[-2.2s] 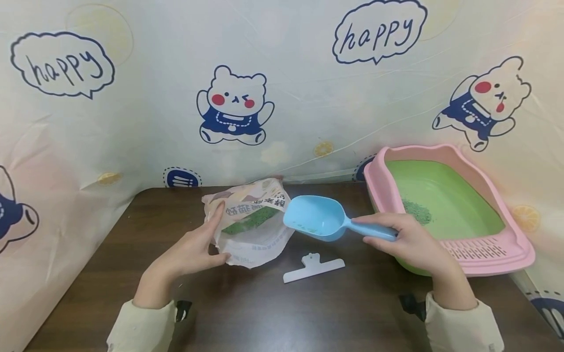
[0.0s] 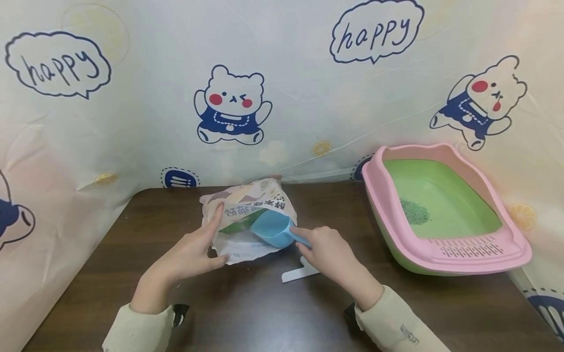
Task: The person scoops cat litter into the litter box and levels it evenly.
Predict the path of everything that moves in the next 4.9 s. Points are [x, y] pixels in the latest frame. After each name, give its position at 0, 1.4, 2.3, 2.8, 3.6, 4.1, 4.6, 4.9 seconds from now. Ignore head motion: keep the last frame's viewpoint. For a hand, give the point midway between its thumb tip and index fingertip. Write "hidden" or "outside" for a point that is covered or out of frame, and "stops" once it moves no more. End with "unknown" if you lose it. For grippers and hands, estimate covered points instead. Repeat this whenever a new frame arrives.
blue plastic scoop: [277, 230] [271, 224] [265, 219] [263, 220] [266, 224] [272, 229] [274, 235] [277, 236]
right hand: [285, 238] [274, 229] [267, 225] [269, 225] [279, 232] [290, 236] [298, 242] [302, 242]

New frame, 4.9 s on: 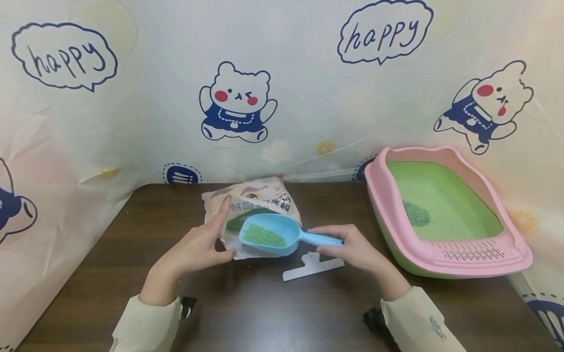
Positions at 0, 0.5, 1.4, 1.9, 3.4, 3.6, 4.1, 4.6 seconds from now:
blue plastic scoop: [280, 235] [299, 231] [337, 216] [365, 208] [431, 193] [436, 193] [448, 197] [448, 200]
right hand: [304, 241] [324, 238] [365, 227] [395, 223] [454, 216] [459, 215] [473, 220] [470, 219]

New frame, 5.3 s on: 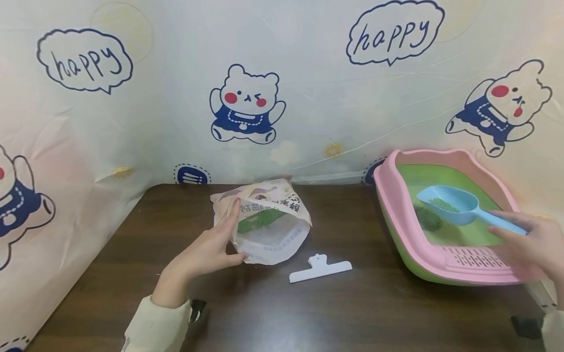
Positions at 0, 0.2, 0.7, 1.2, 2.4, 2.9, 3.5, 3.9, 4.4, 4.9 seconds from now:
blue plastic scoop: [459, 207] [460, 206] [459, 209] [461, 207] [470, 208] [477, 208] [464, 191] [439, 186] [393, 199] [358, 216]
right hand: [480, 221] [480, 222] [479, 218] [481, 215] [495, 210] [502, 212] [496, 201] [470, 199] [419, 210] [384, 227]

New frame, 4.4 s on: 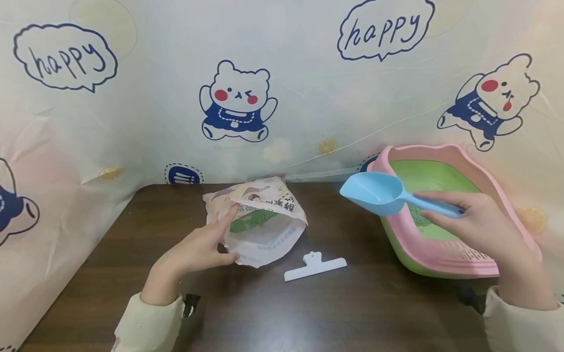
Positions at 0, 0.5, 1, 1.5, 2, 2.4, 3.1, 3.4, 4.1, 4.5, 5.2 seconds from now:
blue plastic scoop: [386, 196] [352, 214] [315, 232] [292, 232] [287, 228] [284, 223] [276, 219] [269, 216] [264, 212] stops
left hand: [230, 229] [233, 220] stops
right hand: [412, 206] [378, 223] [336, 237] [307, 239] [297, 236] [290, 235] [275, 228] [270, 224] [265, 218] stops

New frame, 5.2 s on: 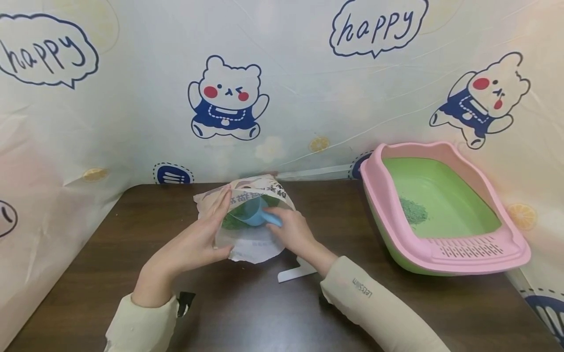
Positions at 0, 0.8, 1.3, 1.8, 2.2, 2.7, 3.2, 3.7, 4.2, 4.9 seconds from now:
blue plastic scoop: [255, 213] [259, 218] [265, 222] [269, 223] [271, 226] [275, 228] [285, 229] [294, 229] [306, 224] [339, 212]
right hand: [257, 217] [266, 225] [274, 229] [285, 233] [289, 236] [299, 237] [311, 239] [323, 238] [337, 234] [369, 226]

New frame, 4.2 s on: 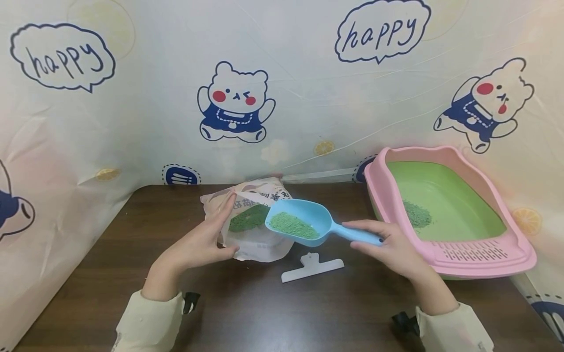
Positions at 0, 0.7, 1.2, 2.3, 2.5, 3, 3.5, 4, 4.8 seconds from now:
blue plastic scoop: [310, 224] [343, 213] [364, 201] [414, 187] [424, 187] [444, 191] [460, 199] [461, 205] [457, 209]
right hand: [340, 234] [372, 227] [397, 218] [444, 209] [454, 209] [471, 215] [488, 220] [485, 220] [476, 216]

